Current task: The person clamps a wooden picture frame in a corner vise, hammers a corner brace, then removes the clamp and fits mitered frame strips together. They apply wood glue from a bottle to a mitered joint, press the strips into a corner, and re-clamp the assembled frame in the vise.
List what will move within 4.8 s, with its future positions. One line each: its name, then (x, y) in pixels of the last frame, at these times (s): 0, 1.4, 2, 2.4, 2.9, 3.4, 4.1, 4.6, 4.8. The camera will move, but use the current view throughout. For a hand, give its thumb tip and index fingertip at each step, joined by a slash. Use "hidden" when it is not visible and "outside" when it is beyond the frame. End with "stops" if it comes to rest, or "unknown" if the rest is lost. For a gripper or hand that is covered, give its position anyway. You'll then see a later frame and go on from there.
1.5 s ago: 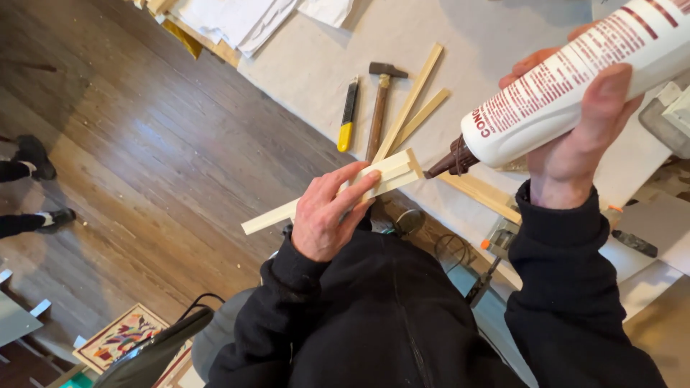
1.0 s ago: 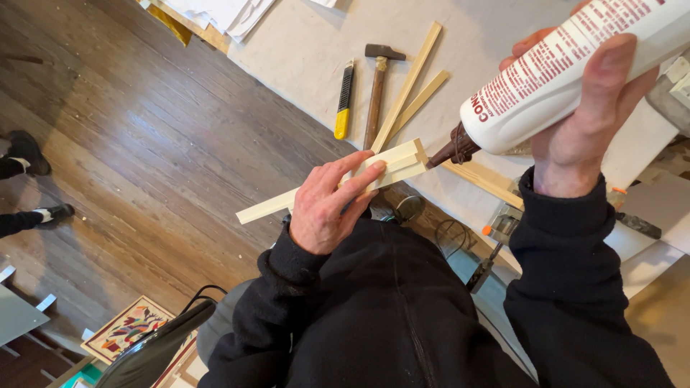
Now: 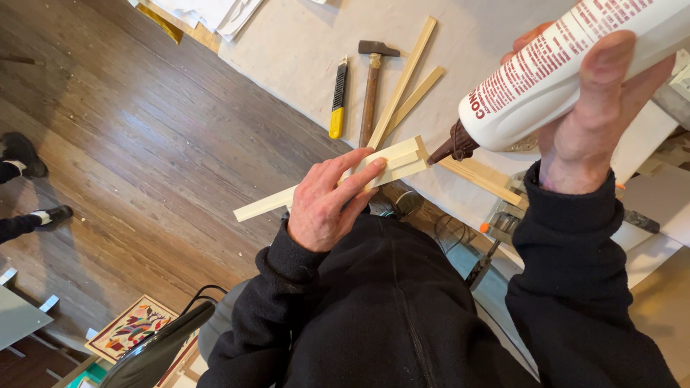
white glue bottle with brown nozzle: (563, 71) (588, 35) outside outside hidden hidden hidden hidden hidden
long mitered wooden frame strip: (331, 189) (333, 190) (304, 196) (311, 183) (381, 199) (467, 303) (486, 339) stops
short mitered wooden frame strip: (372, 160) (374, 164) (346, 167) (350, 160) (421, 188) (500, 292) (526, 327) stops
left hand: (368, 191)/(380, 159) (370, 198)/(387, 166) (342, 197)/(352, 165) (346, 193)/(357, 158) (401, 213)/(434, 184) (474, 315)/(517, 301) (503, 347)/(539, 337) stops
right hand: (597, 78)/(568, 25) (638, 57)/outside (525, 6)/outside outside (529, 195)/(506, 180) (585, 317)/(572, 302) (613, 358)/(595, 347) (610, 355)/(594, 341) (610, 345)/(597, 333)

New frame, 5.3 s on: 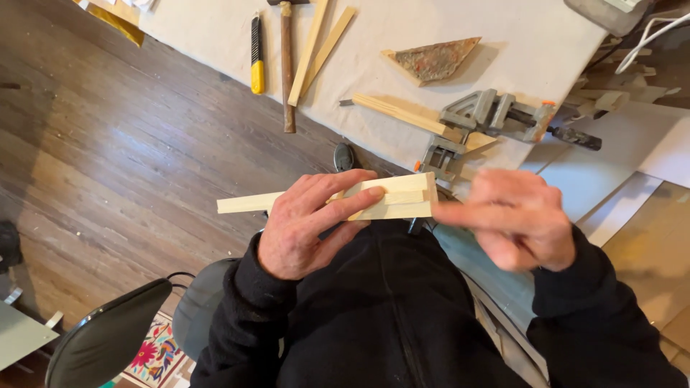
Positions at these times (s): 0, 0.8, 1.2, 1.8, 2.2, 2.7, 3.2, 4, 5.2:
long mitered wooden frame strip: (327, 208) (324, 205) (325, 207) (330, 208) (337, 211) (344, 206) (355, 187) (327, 131) (397, 178)
short mitered wooden frame strip: (375, 186) (375, 182) (374, 183) (373, 184) (377, 187) (372, 181) (354, 170) (360, 137) (402, 163)
left hand: (363, 224)/(378, 190) (360, 217)/(374, 184) (359, 220)/(373, 187) (363, 222)/(375, 189) (364, 228)/(378, 195) (366, 220)/(377, 185) (370, 203)/(389, 170) (359, 155)/(389, 127) (418, 190)/(441, 157)
right hand: (483, 222)/(442, 207) (460, 246)/(426, 200) (492, 235)/(460, 188) (509, 255)/(463, 210) (523, 224)/(466, 171) (519, 257)/(480, 214) (480, 229)/(459, 211) (476, 233)/(474, 237) (581, 183)/(554, 213)

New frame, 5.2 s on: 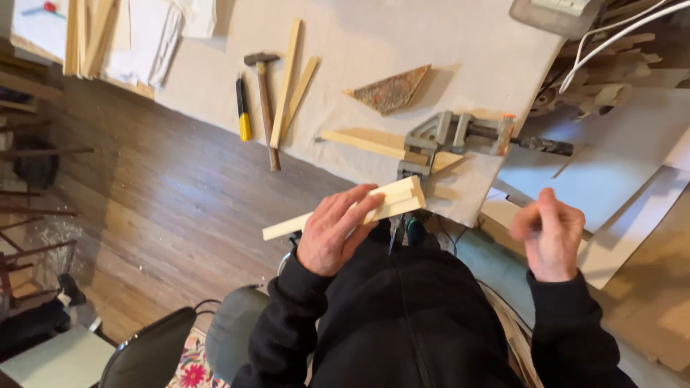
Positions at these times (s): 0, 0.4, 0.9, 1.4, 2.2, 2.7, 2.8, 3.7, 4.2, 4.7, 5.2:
long mitered wooden frame strip: (344, 217) (336, 199) (418, 198) (425, 173) (486, 92) (485, 90) (489, 91) (495, 90) (491, 94) stops
short mitered wooden frame strip: (373, 196) (371, 210) (434, 223) (436, 212) (390, 143) (399, 142) stops
paint-stained triangular block: (390, 91) (390, 91) (390, 91) (390, 91) (390, 91) (390, 91) (417, 90) (461, 129) (460, 134) (458, 128) (459, 126)
left hand: (369, 225)/(376, 195) (382, 217)/(406, 192) (452, 247)/(461, 240) (442, 238)/(469, 230) (418, 158)/(411, 148) (401, 82)/(408, 61) (404, 84)/(411, 63) (447, 121)/(466, 103) (448, 122)/(463, 108) (448, 118)/(459, 104) (446, 118)/(459, 102)
right hand: (547, 195)/(527, 228) (553, 208)/(546, 241) (453, 191)/(442, 170) (434, 181)/(425, 147) (489, 79)/(502, 49) (488, 79)/(509, 58) (489, 89)/(512, 68) (499, 93)/(509, 78) (498, 96)/(506, 81) (498, 95)/(503, 80) (491, 89)/(503, 77)

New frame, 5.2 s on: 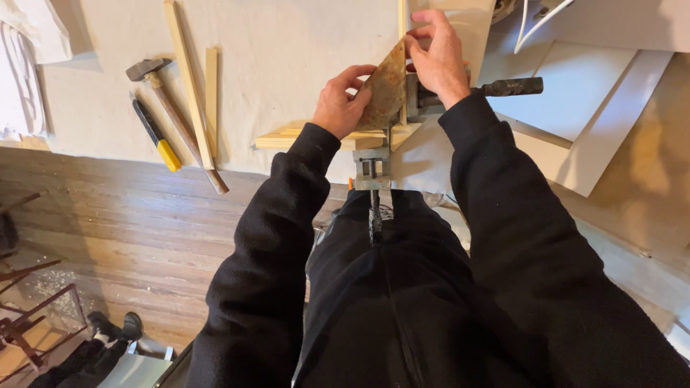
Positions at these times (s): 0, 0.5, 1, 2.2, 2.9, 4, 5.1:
long mitered wooden frame strip: (403, 38) (397, 41) (370, 54) stops
wooden spacer strip: (321, 142) (321, 142) (321, 142) (328, 145) (345, 142) stops
paint-stained triangular block: (384, 92) (380, 93) (369, 111) (360, 110) (362, 96) stops
left hand: (365, 91)/(373, 68) (360, 95)/(369, 73) (325, 163)/(314, 119) (295, 159)/(303, 145) (352, 162)/(362, 145) (356, 161)/(365, 149) (356, 159)/(364, 149)
right hand: (405, 36)/(415, 16) (406, 40)/(411, 19) (387, 126)/(354, 97) (376, 120)/(351, 92) (403, 140)/(406, 126) (357, 235)/(371, 223) (368, 229)/(359, 225)

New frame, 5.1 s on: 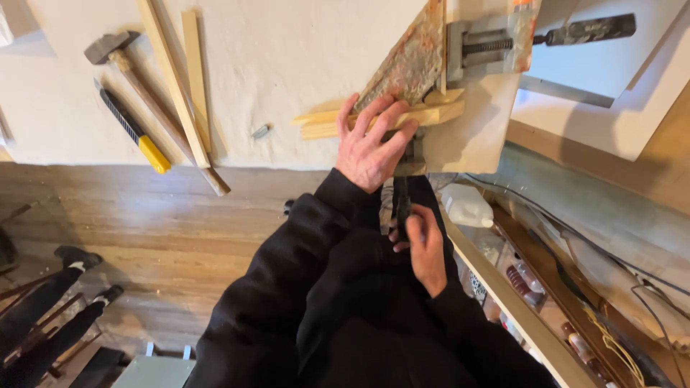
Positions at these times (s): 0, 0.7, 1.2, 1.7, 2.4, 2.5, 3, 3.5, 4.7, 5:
long mitered wooden frame strip: (444, 13) (444, 13) (444, 13) (444, 13) outside outside outside stops
left hand: (402, 138)/(413, 124) (401, 137)/(411, 124) (401, 136)/(410, 124) (426, 132)/(436, 87) (430, 129)/(438, 98) (427, 130)/(439, 97) (422, 131)/(435, 100) (424, 131)/(436, 100) (425, 132)/(435, 100) (424, 136)/(432, 106)
right hand: (412, 215)/(399, 212) (410, 217)/(398, 214) (414, 215)/(390, 218) (462, 18)/outside outside outside (498, 12)/outside (561, 22)/(566, 44) (566, 54)/(567, 24) outside

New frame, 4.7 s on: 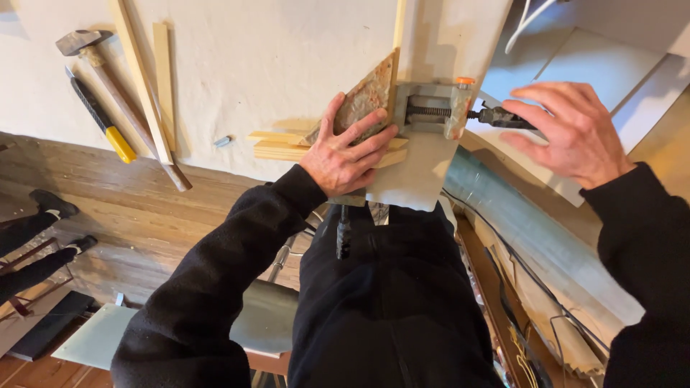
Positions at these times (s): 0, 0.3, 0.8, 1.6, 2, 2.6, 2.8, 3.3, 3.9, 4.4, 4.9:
wooden spacer strip: (329, 154) (330, 155) (330, 155) (329, 153) (323, 151) (324, 153) (323, 152) (325, 152) (347, 166) (344, 161) (317, 157)
paint-stained triangular block: (367, 99) (366, 100) (366, 101) (367, 99) (369, 102) (365, 99) (364, 97) (368, 95) (374, 99) (370, 99) (346, 114)
gray metal corner vise: (390, 121) (390, 121) (390, 121) (390, 121) (392, 125) (391, 119) (391, 117) (388, 123) (398, 117) (376, 127) (376, 127)
left hand: (371, 172)/(383, 147) (371, 176)/(380, 151) (371, 172)/(376, 153) (370, 175)/(378, 150) (368, 175)/(374, 154) (368, 171)/(371, 150) (369, 170)/(371, 150) (371, 171)/(379, 147) (366, 177)/(382, 151) (363, 172)/(382, 145) (261, 136)/(272, 124)
right hand: (503, 132)/(505, 107) (404, 45)/(410, 13) (400, 38)/(395, 25) (489, 134)/(493, 100) (478, 154)/(498, 148) (483, 120)/(500, 118) (481, 118)/(501, 117) (481, 131)/(506, 112) (346, 232)/(337, 240) (335, 207)/(379, 195) (347, 182)/(374, 168)

